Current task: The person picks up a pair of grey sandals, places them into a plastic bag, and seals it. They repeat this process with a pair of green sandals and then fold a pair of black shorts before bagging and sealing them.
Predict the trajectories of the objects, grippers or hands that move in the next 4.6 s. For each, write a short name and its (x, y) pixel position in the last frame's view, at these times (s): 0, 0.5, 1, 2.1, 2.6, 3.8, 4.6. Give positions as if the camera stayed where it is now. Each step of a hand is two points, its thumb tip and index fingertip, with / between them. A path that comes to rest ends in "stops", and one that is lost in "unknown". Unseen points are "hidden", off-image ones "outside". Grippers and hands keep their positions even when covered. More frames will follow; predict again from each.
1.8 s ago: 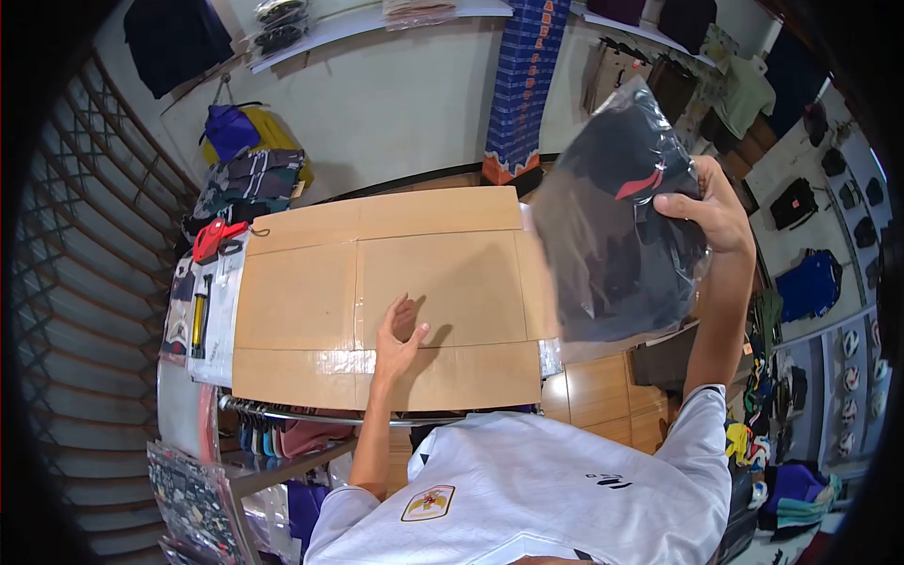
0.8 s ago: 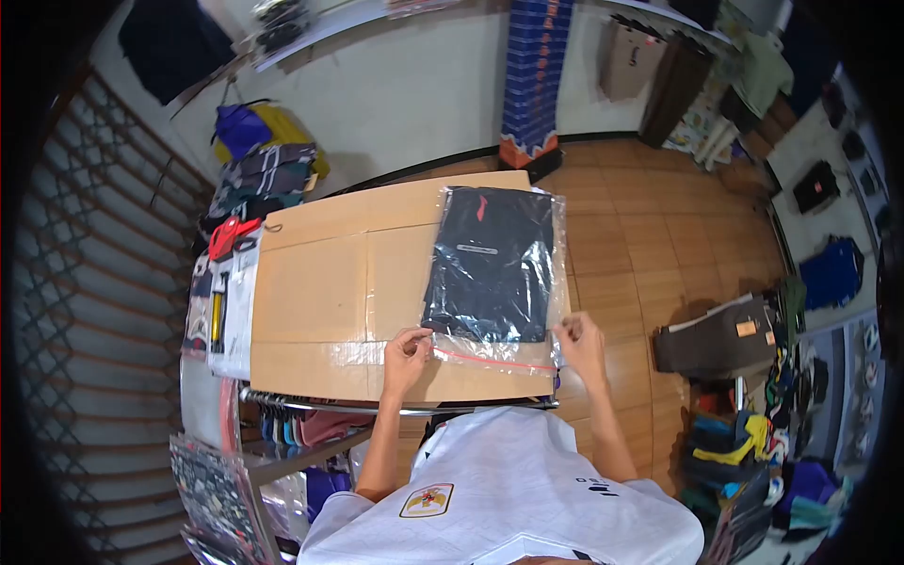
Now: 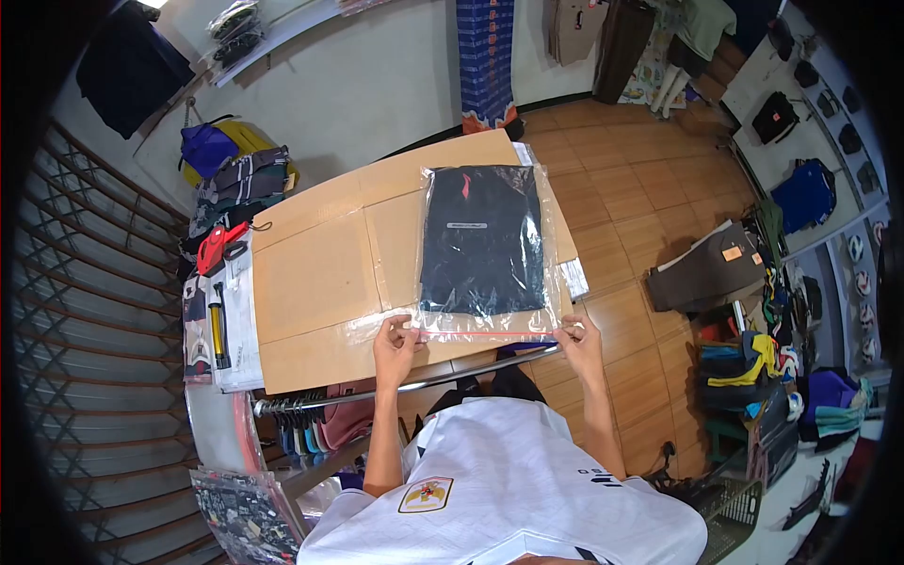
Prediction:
left hand: (415, 329)/(410, 319) (410, 333)/(403, 326) (415, 332)/(406, 326) (428, 335)/(425, 324) (433, 335)/(435, 326) (450, 335)/(451, 326) (464, 336)/(462, 328)
right hand: (556, 331)/(563, 319) (554, 339)/(569, 331) (546, 336)/(562, 332) (533, 338)/(552, 332) (531, 340)/(546, 334) (521, 337)/(537, 332) (506, 336)/(525, 333)

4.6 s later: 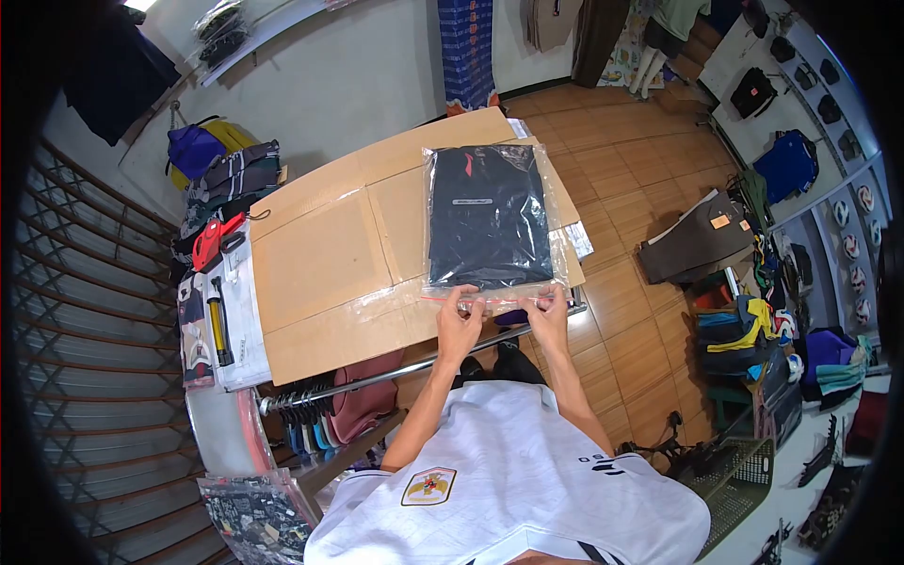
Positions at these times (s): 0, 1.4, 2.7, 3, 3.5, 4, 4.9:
black shorts in clear zip bag: (492, 222) (490, 223) (678, 213) (663, 157) (599, 109) (537, 58) outside
left hand: (480, 299)/(477, 292) (430, 260)/(406, 249) (664, 190)/(654, 186) (660, 131)/(648, 128) (577, 103)/(555, 95) (525, 59)/(514, 58) outside
right hand: (521, 298)/(538, 294) (549, 257)/(567, 247) (699, 214)/(693, 210) (682, 172)/(682, 162) (621, 102)/(608, 100) (545, 50)/(529, 49) outside

